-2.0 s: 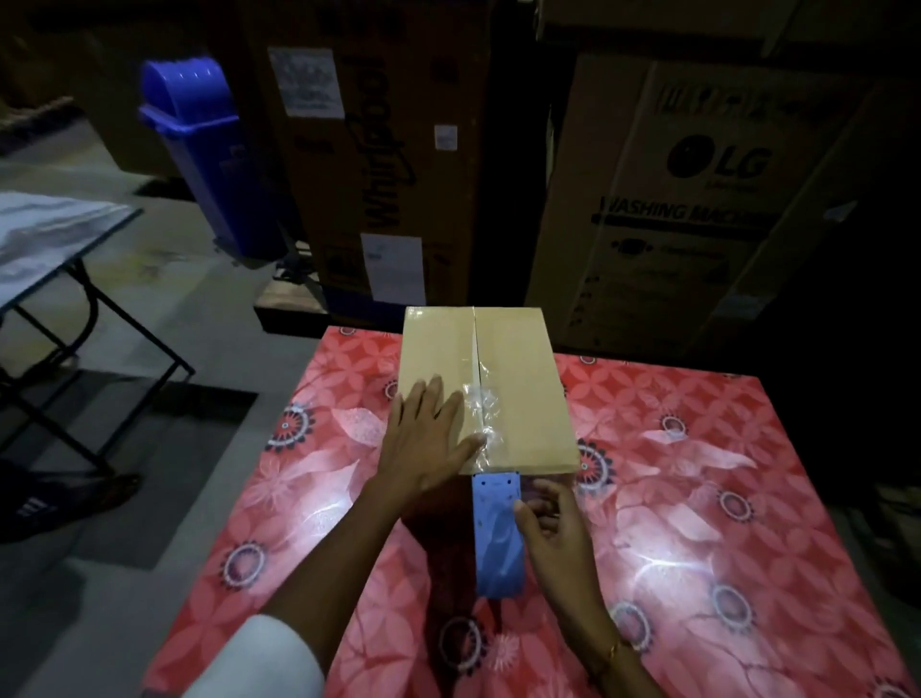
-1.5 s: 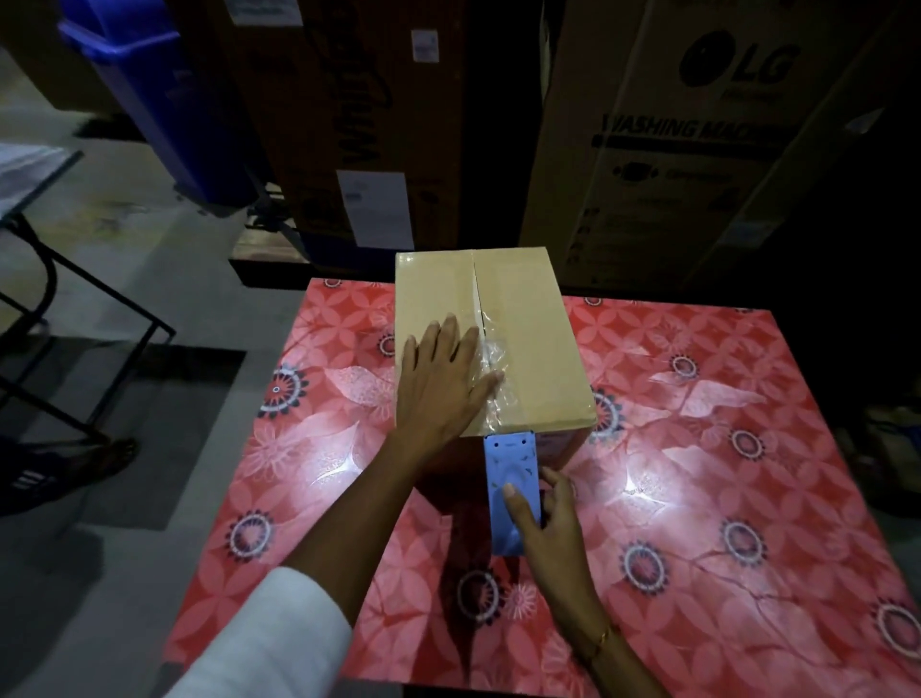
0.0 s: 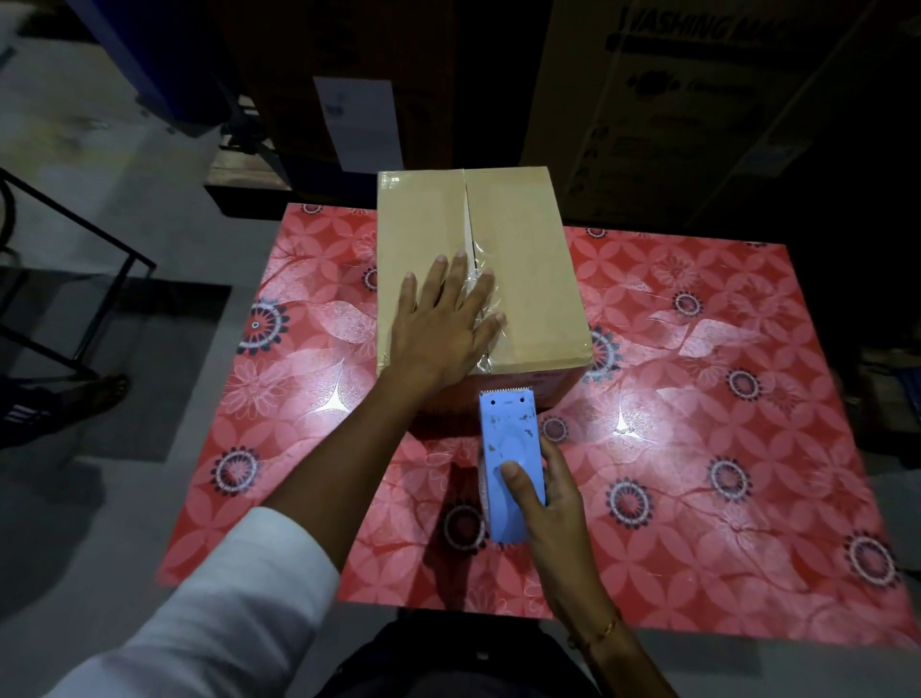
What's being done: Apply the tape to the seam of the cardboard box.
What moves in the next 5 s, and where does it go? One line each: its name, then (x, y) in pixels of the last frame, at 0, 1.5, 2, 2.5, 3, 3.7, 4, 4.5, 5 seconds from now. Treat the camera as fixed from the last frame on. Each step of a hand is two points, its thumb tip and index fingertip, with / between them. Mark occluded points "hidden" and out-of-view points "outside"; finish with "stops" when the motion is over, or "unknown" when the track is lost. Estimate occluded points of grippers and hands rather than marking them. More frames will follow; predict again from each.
blue tape dispenser with clear tape roll: (511, 463) (509, 456) (511, 469) (517, 485) (509, 473) (501, 479) (513, 500) (563, 501) (554, 491)
left hand: (496, 312)/(484, 268) (496, 313)/(486, 267) (503, 329)/(502, 285) (502, 329)/(503, 285) (503, 331)/(503, 284) (503, 333)/(503, 286) (500, 328)/(503, 288) (517, 381)/(504, 299) (502, 389)/(501, 302)
right hand: (508, 466)/(520, 429) (506, 443)/(505, 431) (509, 461)/(514, 433) (519, 483)/(521, 454) (509, 459)/(509, 450) (495, 435)/(491, 464) (514, 476)/(509, 480) (576, 473)/(564, 480) (568, 462)/(556, 467)

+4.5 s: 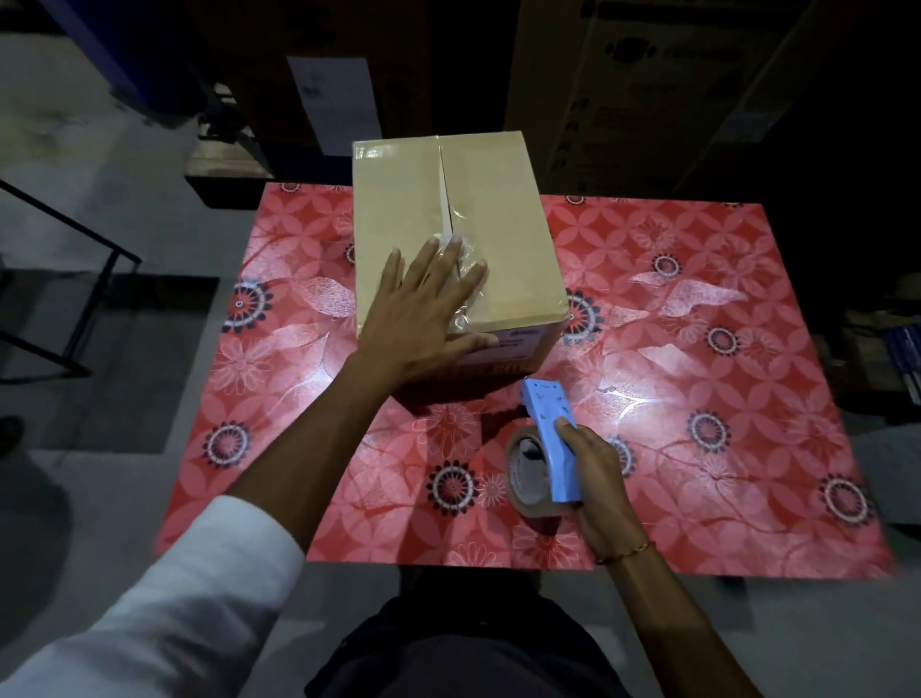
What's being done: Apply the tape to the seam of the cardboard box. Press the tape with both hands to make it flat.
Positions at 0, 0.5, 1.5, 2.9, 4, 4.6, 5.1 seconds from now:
left hand: (494, 337)/(478, 258) (481, 348)/(476, 262) (501, 336)/(475, 254) (464, 342)/(447, 264) (458, 355)/(451, 287) (450, 350)/(435, 282) (453, 342)/(429, 283)
right hand: (557, 426)/(545, 433) (548, 416)/(537, 422) (545, 416)/(531, 415) (477, 338)/(493, 287) (483, 341)/(494, 279) (464, 352)/(478, 281) (504, 329)/(494, 284)

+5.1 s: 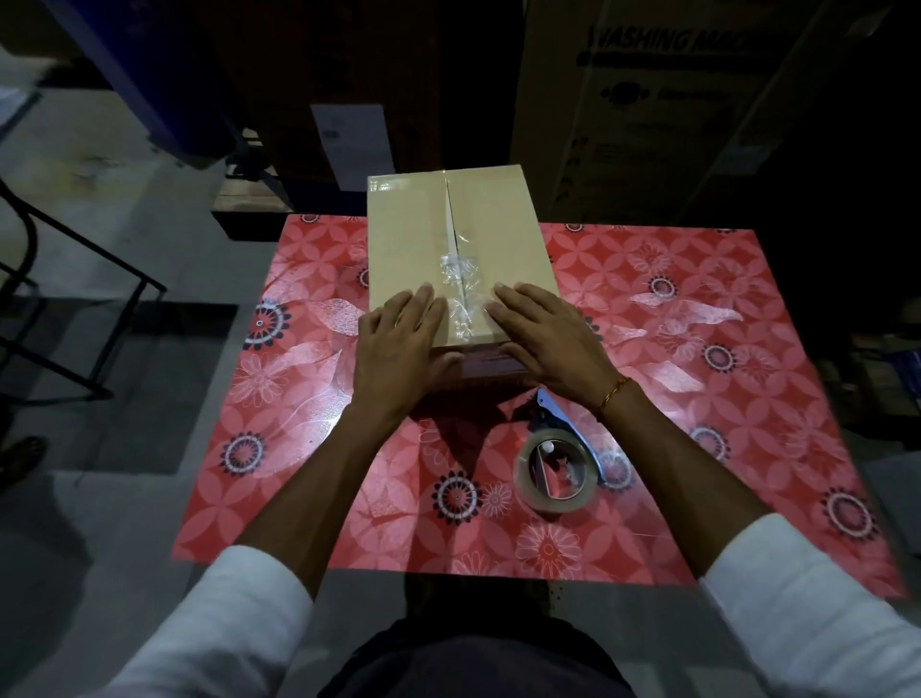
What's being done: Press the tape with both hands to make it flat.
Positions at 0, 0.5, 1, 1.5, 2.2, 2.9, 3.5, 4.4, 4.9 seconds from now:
blue tape dispenser with clear tape roll: (558, 461) (558, 461) (558, 461) (557, 459) (558, 335) (505, 283) (501, 335) (510, 328) (517, 322)
small brown cardboard box: (460, 272) (460, 272) (460, 272) (460, 272) (460, 272) (453, 277) (470, 311) stops
left hand: (456, 354)/(435, 300) (447, 368)/(434, 299) (487, 429)/(486, 434) (512, 433)/(518, 436) (506, 281)/(491, 261) (450, 278)/(410, 246) (438, 309)/(433, 292) (459, 274)/(457, 275) (464, 259)/(462, 262)
right hand: (504, 342)/(495, 301) (509, 363)/(496, 304) (583, 388)/(580, 376) (563, 448)/(563, 442) (548, 345)/(543, 309) (518, 277)/(511, 261) (508, 322)/(498, 301) (517, 323)/(502, 301) (522, 322)/(501, 288)

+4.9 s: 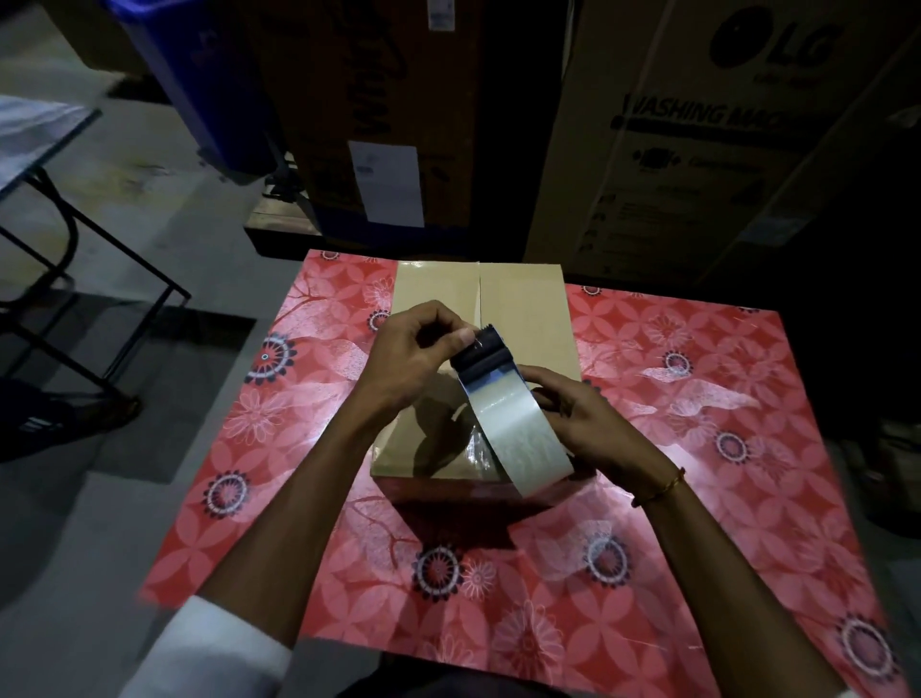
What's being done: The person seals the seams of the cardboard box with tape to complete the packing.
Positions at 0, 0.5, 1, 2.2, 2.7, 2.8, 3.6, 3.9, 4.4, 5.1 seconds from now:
blue tape dispenser with clear tape roll: (512, 414) (501, 422) (516, 420) (498, 400) (543, 396) (546, 392) (544, 391) (541, 389) (519, 411) (525, 402)
left hand: (467, 335)/(465, 338) (441, 311)/(440, 319) (450, 322)/(448, 324) (454, 335)/(451, 319) (522, 334)/(511, 304) (521, 331)/(518, 313) (521, 328)/(518, 320) (524, 338)/(516, 321) (527, 354)/(521, 339) (500, 331)/(501, 329)
right hand: (521, 404)/(504, 366) (516, 413)/(496, 381) (533, 407)/(509, 386) (494, 314)/(494, 322) (529, 307)/(524, 315) (535, 307)/(531, 312) (521, 300)/(521, 308) (521, 298)/(523, 307) (526, 311)/(526, 325) (528, 329)/(530, 321)

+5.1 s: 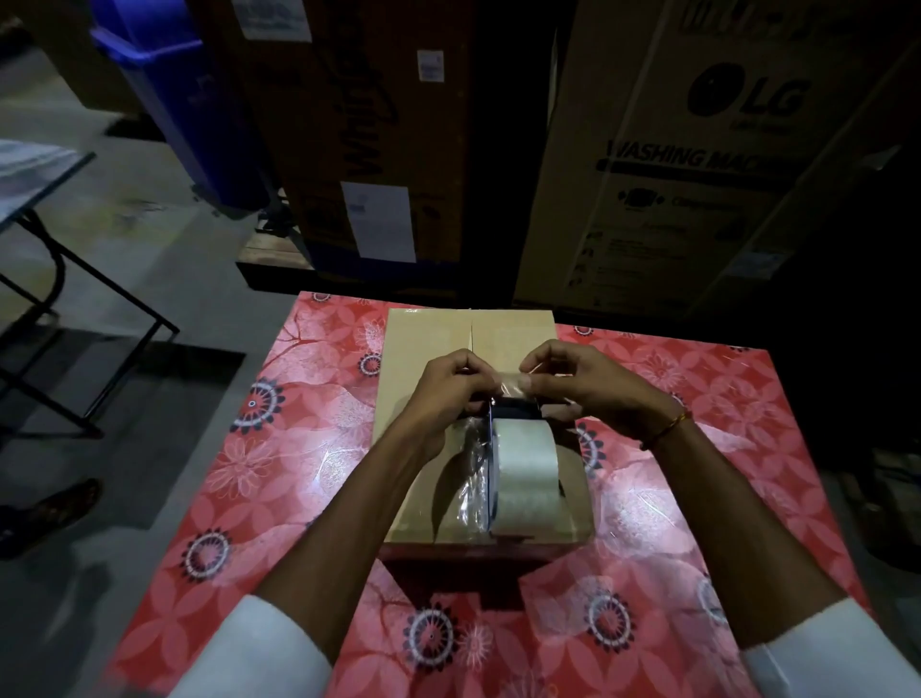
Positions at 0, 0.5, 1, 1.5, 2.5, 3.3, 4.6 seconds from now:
left hand: (494, 384)/(495, 381) (496, 381)/(493, 382) (496, 380)/(495, 380) (497, 382)/(495, 379) (494, 383)/(501, 383) (490, 386)/(505, 387) (500, 351)/(500, 379)
right hand: (522, 383)/(523, 374) (550, 356)/(537, 370) (535, 341)/(523, 360) (534, 366)/(525, 365) (543, 385)/(525, 381) stops

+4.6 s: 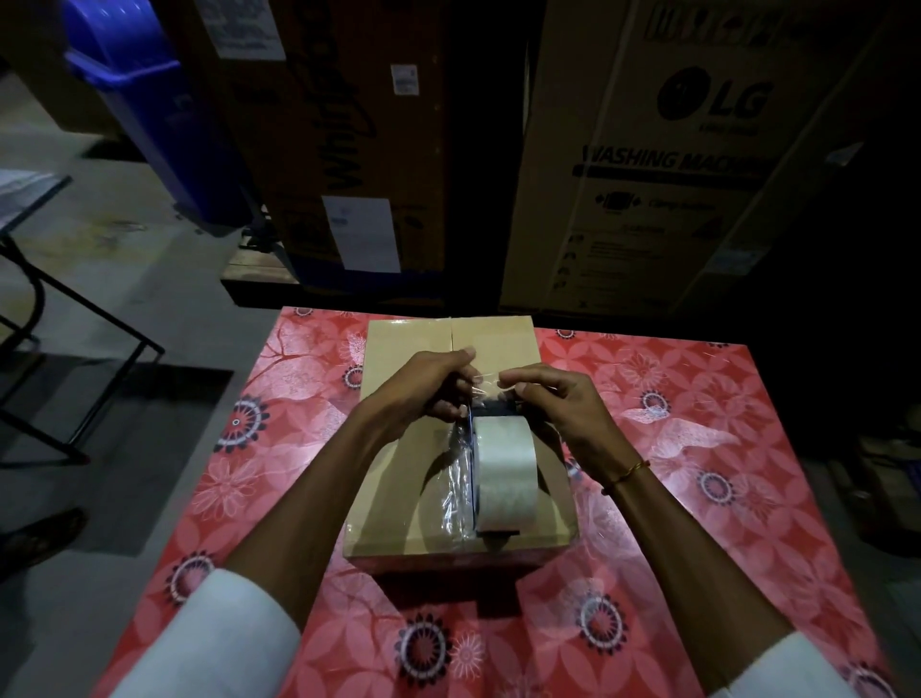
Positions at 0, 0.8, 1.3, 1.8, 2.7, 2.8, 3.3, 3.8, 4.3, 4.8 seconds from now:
blue tape dispenser with clear tape roll: (504, 465) (501, 462) (501, 460) (501, 463) (500, 464) (500, 463) (500, 463) (499, 462) (491, 466) (575, 485)
left hand: (478, 358)/(479, 386) (485, 374)/(486, 384) (482, 370)/(483, 385) (483, 397)/(482, 390) (496, 386)/(489, 398) (497, 385)/(488, 399) (472, 377)/(486, 390) (469, 381)/(450, 390) (472, 407)/(473, 427) (556, 419)/(558, 432)
right hand: (525, 385)/(505, 378) (502, 373)/(498, 364) (499, 371)/(500, 387) (505, 391)/(500, 383) (506, 383)/(496, 390) (503, 382)/(493, 389) (528, 384)/(518, 377) (523, 461)/(516, 462) (503, 465)/(513, 445) (599, 477)/(596, 455)

